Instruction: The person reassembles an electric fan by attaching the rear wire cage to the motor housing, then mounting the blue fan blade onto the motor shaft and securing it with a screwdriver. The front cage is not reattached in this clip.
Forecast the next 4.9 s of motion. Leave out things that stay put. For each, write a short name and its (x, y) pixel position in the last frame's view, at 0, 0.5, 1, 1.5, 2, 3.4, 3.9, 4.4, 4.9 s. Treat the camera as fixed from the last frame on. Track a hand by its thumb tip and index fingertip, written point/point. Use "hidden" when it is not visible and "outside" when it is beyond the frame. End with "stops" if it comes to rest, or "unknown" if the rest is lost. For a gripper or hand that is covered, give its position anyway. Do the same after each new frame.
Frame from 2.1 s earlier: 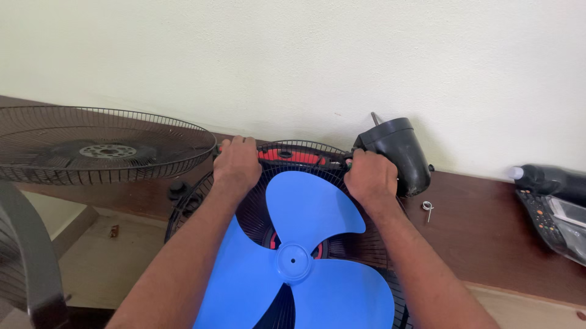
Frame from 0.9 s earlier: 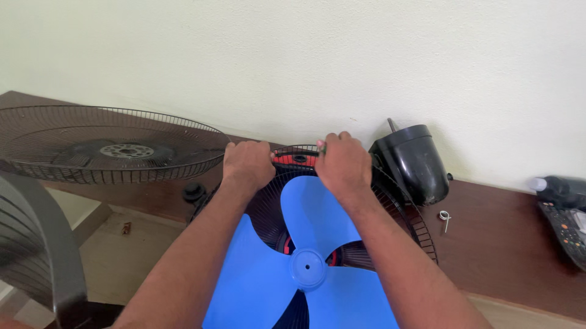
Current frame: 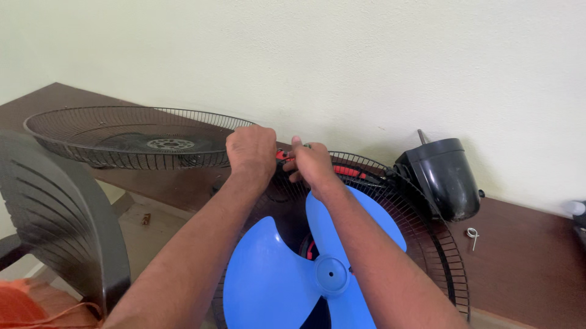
black rear wire cage with perforated hub: (154, 139) (248, 157) (343, 85) (373, 78) (374, 74) (367, 74) (367, 76) (362, 71) (368, 74)
green-handled screwdriver: (307, 146) (369, 136) (437, 130) (454, 115) (463, 111) hidden (446, 132) (448, 126) (424, 140)
left hand: (259, 154)/(259, 155) (352, 138)/(348, 132) (426, 103)/(421, 91) (373, 111)/(375, 38) (341, 93)/(280, 59) (315, 82)/(272, 91) (316, 93)/(248, 88) (312, 86)/(256, 90) (325, 102)/(267, 92)
right hand: (295, 138)/(290, 155) (339, 129)/(363, 109) (406, 128)/(419, 123) (435, 102)/(453, 102) (454, 96)/(472, 100) (446, 98)/(469, 114) (427, 119)/(492, 107) (428, 112)/(475, 97) (404, 135)/(431, 133)

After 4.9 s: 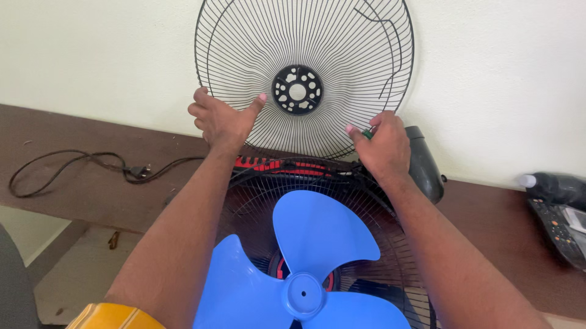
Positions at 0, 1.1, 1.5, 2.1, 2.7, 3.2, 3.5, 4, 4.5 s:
black rear wire cage with perforated hub: (301, 69) (292, 70) (287, 73) (310, 60) (287, 76) (286, 74) (299, 72) stops
black front wire cage with rim ring: (307, 276) (307, 276) (307, 276) (307, 276) (307, 276) (307, 276) (309, 276) (306, 272) (239, 245)
blue fan blade: (303, 294) (303, 294) (303, 294) (303, 294) (303, 294) (303, 294) (309, 294) (306, 292) (238, 236)
green-handled screwdriver: (368, 133) (378, 132) (376, 135) (400, 120) (381, 127) (368, 150) hidden hidden hidden
left hand: (265, 101)/(199, 94) (256, 111)/(185, 100) (244, 102)/(179, 91) (248, 81)/(198, 78) (262, 93)/(202, 94) (270, 89)/(187, 63) (287, 86)/(206, 56) (287, 89)/(205, 55) (287, 84)/(206, 52)
right hand: (348, 130)/(374, 126) (360, 128)/(395, 112) (358, 130)/(404, 104) (384, 101)/(427, 81) (351, 117)/(404, 81) (345, 143)/(375, 145) (333, 177)/(351, 175) (335, 167)/(350, 181) (332, 164)/(340, 185)

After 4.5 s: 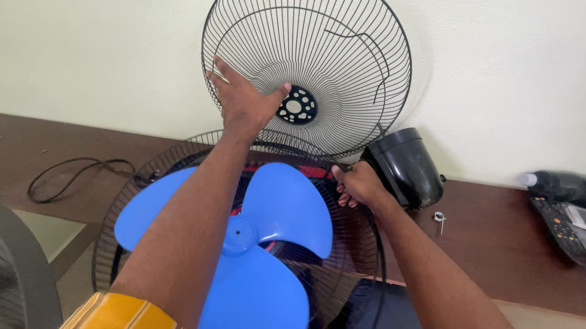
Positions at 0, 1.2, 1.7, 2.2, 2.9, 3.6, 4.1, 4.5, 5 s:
black rear wire cage with perforated hub: (304, 78) (293, 69) (302, 71) (295, 74) (295, 76) (289, 77) (299, 79) stops
black front wire cage with rim ring: (238, 242) (196, 219) (182, 207) (119, 178) (84, 163) (118, 154) stops
blue fan blade: (237, 233) (196, 195) (195, 184) (131, 158) (111, 154) (125, 150) stops
black fan motor housing with red control panel: (385, 169) (385, 169) (385, 169) (385, 169) (385, 169) (385, 169) (354, 171) (356, 168) (364, 169)
green-handled screwdriver: hidden hidden hidden hidden hidden (279, 178) (388, 136) (388, 133) (394, 133)
left hand: (288, 89)/(212, 59) (281, 61)/(226, 84) (293, 38)/(240, 67) (289, 44)/(238, 73) (286, 49)/(235, 77) (282, 62)/(231, 87) (304, 98)/(258, 120) (315, 159)/(270, 129) (310, 181)/(278, 130)
right hand: (332, 167)/(340, 188) (316, 163)/(318, 175) (314, 176)/(314, 187) (242, 163)/(237, 170) (219, 166)/(214, 177) (263, 165)/(266, 181) (377, 135)/(397, 134) (367, 141)/(403, 125) (370, 140)/(403, 129)

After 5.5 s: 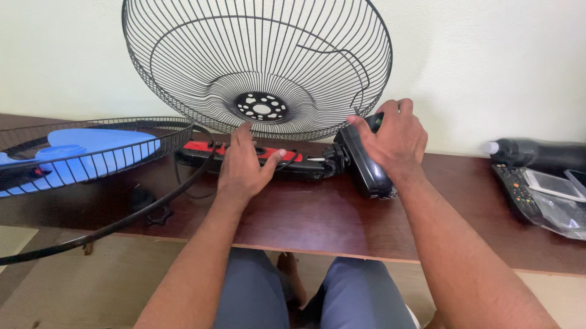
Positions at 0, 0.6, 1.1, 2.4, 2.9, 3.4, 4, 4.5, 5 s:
black rear wire cage with perforated hub: (259, 69) (260, 73) (244, 77) (283, 83) (289, 94) (287, 107) (359, 96) (413, 126) (416, 137)
black fan motor housing with red control panel: (343, 161) (347, 162) (354, 166) (379, 164) (382, 172) (375, 174) (375, 181) (373, 188) (375, 194)
green-handled screwdriver: (378, 117) (386, 123) (396, 153) (412, 168) (434, 172) (436, 170) hidden hidden hidden
left hand: (283, 154)/(247, 122) (297, 151)/(233, 120) (298, 118)/(209, 105) (332, 79)/(367, 10) (373, 101)/(366, 38) (367, 113)/(357, 54) (431, 100)/(372, 37) (429, 173)/(351, 146) (355, 149)/(359, 182)
right hand: (349, 120)/(381, 118) (367, 117)/(384, 118) (374, 135)/(399, 133) (400, 147)/(420, 150) (423, 154)/(447, 149) (430, 156)/(427, 164) (427, 165)/(427, 166) (419, 166)/(420, 174) (417, 170)/(418, 177)

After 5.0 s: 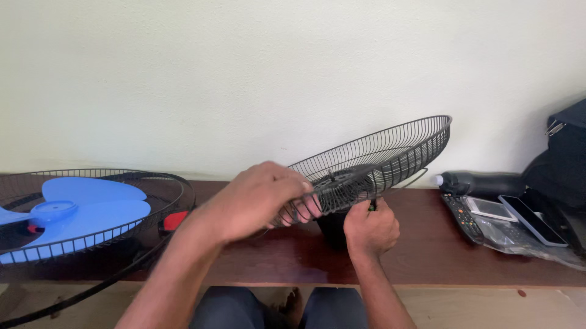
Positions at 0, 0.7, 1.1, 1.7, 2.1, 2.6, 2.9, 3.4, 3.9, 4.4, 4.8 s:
black rear wire cage with perforated hub: (348, 174) (351, 180) (342, 185) (344, 187) (336, 195) (328, 191) (328, 188) (319, 188) (316, 189) (318, 188) (322, 189)
black fan motor housing with red control panel: (330, 219) (310, 208) (320, 211) (318, 210) (313, 210) (309, 212) stops
green-handled screwdriver: hidden hidden hidden hidden hidden hidden (409, 184) (424, 171) (410, 136) (383, 157) (362, 173)
left hand: (303, 185)/(311, 211) (366, 221)/(344, 177) (340, 178)/(327, 167) (326, 178)/(325, 174) (322, 178)/(323, 175) (323, 185)/(317, 174) (323, 184)/(316, 174) (316, 182)/(310, 173) (319, 182)/(313, 173) (319, 182)/(313, 174) (325, 184)/(319, 175)
right hand: (366, 197)/(370, 202) (376, 200)/(372, 191) (366, 188)/(364, 193) (364, 190)/(364, 192) (368, 194)/(353, 208) (396, 187)/(374, 187) (425, 161)/(398, 154) (431, 129)/(415, 132) (416, 145)/(419, 123) (360, 180)/(368, 175) (333, 178)/(345, 168)

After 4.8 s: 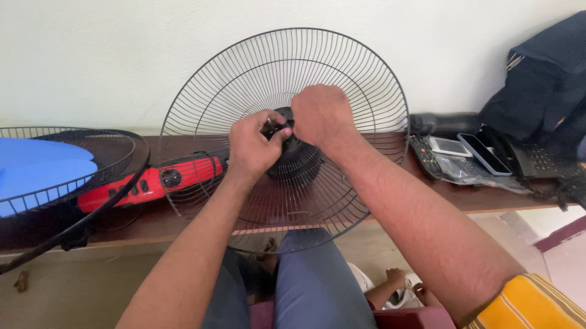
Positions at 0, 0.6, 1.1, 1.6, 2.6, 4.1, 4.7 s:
black rear wire cage with perforated hub: (286, 137) (289, 133) (282, 130) (288, 134) (288, 136) (284, 129) (281, 122)
black fan motor housing with red control panel: (273, 163) (255, 154) (248, 148) (241, 148) stops
green-handled screwdriver: (326, 117) (298, 142) (294, 158) (295, 160) (290, 162) (282, 141) (277, 137)
left hand: (288, 132)/(281, 122) (285, 143)/(286, 128) (280, 149)/(287, 131) (281, 153)/(282, 133) (270, 142)/(271, 136) (269, 146)/(265, 119) (261, 132)/(264, 117)
right hand: (297, 124)/(309, 113) (292, 127)/(293, 123) (288, 143)/(290, 122) (287, 147)/(289, 127) (278, 159)/(279, 130) (276, 139)/(276, 125) (263, 136)/(269, 117)

